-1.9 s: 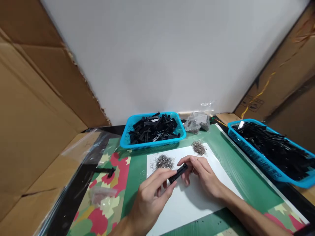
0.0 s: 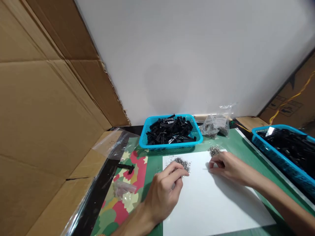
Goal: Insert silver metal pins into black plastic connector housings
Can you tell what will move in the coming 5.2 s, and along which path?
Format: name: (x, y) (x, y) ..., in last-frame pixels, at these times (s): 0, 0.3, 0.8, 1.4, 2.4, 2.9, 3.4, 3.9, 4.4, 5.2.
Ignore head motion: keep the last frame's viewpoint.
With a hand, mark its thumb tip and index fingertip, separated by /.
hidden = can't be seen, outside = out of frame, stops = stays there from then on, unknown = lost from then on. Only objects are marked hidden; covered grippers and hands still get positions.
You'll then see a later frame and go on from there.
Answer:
black plastic connector housing: hidden hidden hidden (178, 155) (198, 184) (198, 184) (195, 180) (193, 180) (201, 184) (200, 184)
left hand: (178, 176)/(189, 177) (159, 130)/(158, 126) (155, 128)/(152, 131) (177, 153)/(173, 153) (206, 188)/(205, 197) (202, 186)/(205, 192) (198, 185)/(199, 192) (194, 186)/(197, 191) (200, 195)/(206, 191) (194, 194)/(202, 190)
right hand: (210, 168)/(213, 173) (213, 160)/(213, 166) (212, 169)/(213, 171) (213, 168)/(213, 172) (202, 184)/(202, 190) (203, 185)/(203, 191) (205, 183)/(200, 181) (208, 190)/(201, 193) (209, 176)/(213, 182) (207, 176)/(215, 184)

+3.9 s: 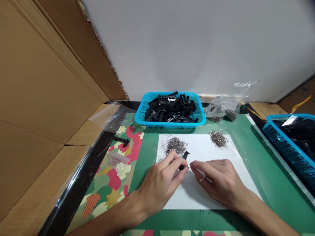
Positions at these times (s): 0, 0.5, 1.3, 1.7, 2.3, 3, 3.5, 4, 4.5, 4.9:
black plastic connector housing: (184, 160) (192, 165) (191, 165) (191, 164) (193, 163) (197, 168) (196, 169) (196, 168) (179, 149) (172, 143)
thin metal pin-pushing tool: (203, 178) hidden hidden hidden (214, 152) (211, 154) (209, 155) (209, 155) hidden hidden
left hand: (184, 166)/(187, 171) (189, 174)/(196, 171) (183, 173)/(192, 170) (183, 171)/(191, 169) (178, 171)/(197, 166) (177, 177)/(200, 173) (177, 176)/(200, 171) (183, 175)/(202, 174) (179, 158)/(184, 158) (172, 151)/(175, 152)
right hand: (198, 171)/(190, 173) (202, 158)/(205, 165) (199, 158)/(206, 166) (199, 159)/(205, 168) (224, 137)/(202, 145) (204, 141)/(206, 162) (203, 141)/(206, 162) (202, 142)/(205, 163) (196, 126)/(194, 140) (190, 141)/(188, 143)

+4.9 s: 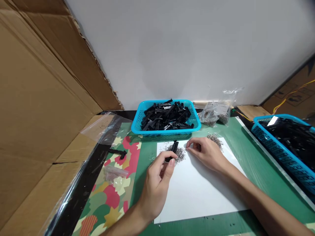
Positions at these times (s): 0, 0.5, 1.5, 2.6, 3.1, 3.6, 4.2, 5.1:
black plastic connector housing: (172, 151) (175, 153) (177, 155) (175, 153) (179, 158) (177, 154) (180, 162) (176, 152)
left hand: (173, 159)/(176, 159) (177, 161)/(178, 162) (179, 164)/(181, 165) (179, 163)/(182, 165) (184, 167)/(183, 172) (176, 161)/(180, 161) (180, 162)/(180, 168) (175, 163)/(181, 167)
right hand: (189, 147)/(187, 149) (192, 146)/(190, 148) (189, 150)/(190, 154) (194, 150)/(194, 153) (182, 163)/(183, 167) (183, 161)/(180, 163) (184, 165)/(176, 162) (181, 162)/(181, 166)

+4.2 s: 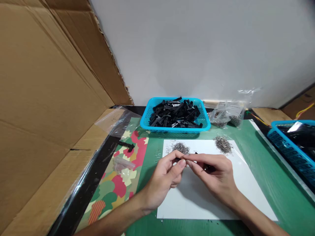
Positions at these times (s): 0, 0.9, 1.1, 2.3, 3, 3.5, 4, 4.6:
black plastic connector housing: (187, 159) (182, 150) (182, 148) (188, 154) (191, 160) (198, 176) (199, 180) (198, 182)
thin metal pin-pushing tool: hidden hidden hidden hidden hidden (213, 170) (204, 169) hidden
left hand: (186, 160)/(186, 165) (182, 160)/(187, 165) (179, 156)/(185, 153) (182, 162)/(186, 148) (187, 168)/(189, 155) (190, 179)/(193, 176) (193, 180)/(195, 183) (189, 178)/(195, 185)
right hand: (190, 163)/(182, 159) (188, 160)/(187, 164) (194, 160)/(191, 161) (192, 167)/(187, 169) (194, 161)/(192, 166) (221, 149)/(204, 172) (203, 151)/(204, 180) (198, 155)/(202, 183)

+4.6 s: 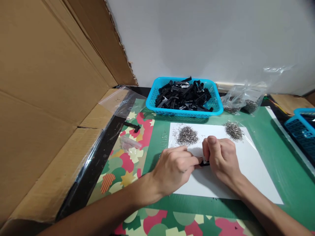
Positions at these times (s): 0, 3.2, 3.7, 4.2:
black plastic connector housing: (203, 163) hidden hidden (205, 153)
right hand: (209, 136)/(209, 164) (240, 133)/(240, 137) (239, 134)/(240, 138) (239, 133)/(241, 134)

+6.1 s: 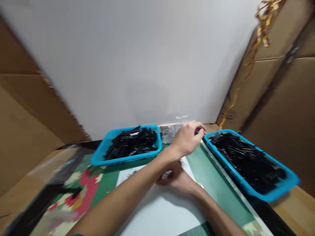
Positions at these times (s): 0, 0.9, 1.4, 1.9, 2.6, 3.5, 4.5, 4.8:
black plastic connector housing: hidden (126, 124) (142, 184) (155, 185) (161, 197) (158, 198) (156, 194) (157, 195)
left hand: (201, 129)/(204, 131) (135, 122)/(134, 120) (147, 165)/(150, 164) (153, 193)/(163, 187) (166, 211)/(154, 221) (168, 208)/(142, 222) (163, 199)/(140, 219) (165, 202)/(142, 222)

